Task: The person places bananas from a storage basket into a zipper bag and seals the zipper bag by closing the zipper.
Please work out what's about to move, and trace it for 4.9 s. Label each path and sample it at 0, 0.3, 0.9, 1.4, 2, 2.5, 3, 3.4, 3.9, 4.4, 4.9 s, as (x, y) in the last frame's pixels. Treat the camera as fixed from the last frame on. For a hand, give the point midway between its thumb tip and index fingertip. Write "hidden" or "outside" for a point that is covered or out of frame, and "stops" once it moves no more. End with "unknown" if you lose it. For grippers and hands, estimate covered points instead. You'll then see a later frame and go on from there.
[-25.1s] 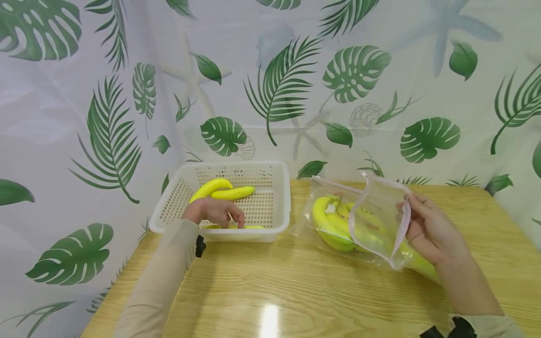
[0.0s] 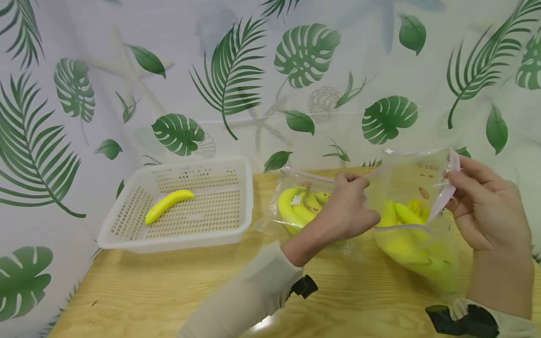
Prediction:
clear zipper bag with pink zip: (414, 221) (402, 221) (383, 224) (374, 224) (367, 227) stops
curved yellow banana: (167, 202) (167, 202) (167, 202) (167, 202) (167, 198) (166, 209) (172, 205) (172, 208) (170, 210) (157, 193) (140, 166)
left hand: (371, 198) (357, 203) (290, 180) (206, 188) (185, 203) (190, 208) (195, 208) (194, 207) (195, 211) (184, 195) (169, 165)
right hand: (443, 164) (423, 167) (397, 169) (387, 173) (378, 177) (373, 179) stops

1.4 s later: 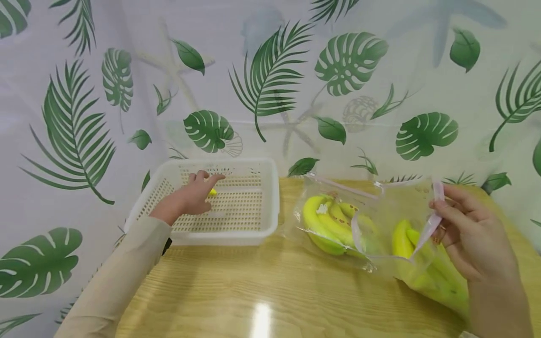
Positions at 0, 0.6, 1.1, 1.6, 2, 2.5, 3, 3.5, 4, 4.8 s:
clear zipper bag with pink zip: (413, 244) (405, 246) stops
curved yellow banana: (196, 195) (193, 194) (192, 205) (197, 201) (198, 204) (196, 206) (186, 188) (177, 161) (236, 181) (343, 238)
left hand: (231, 187) (208, 200) (213, 206) (217, 206) (217, 205) (217, 209) (208, 192) (201, 162) (246, 178) (343, 230)
right hand: (431, 192) (421, 195) (415, 197) (416, 197) (414, 196) (413, 197) (419, 198) (416, 197) (423, 196) (416, 197)

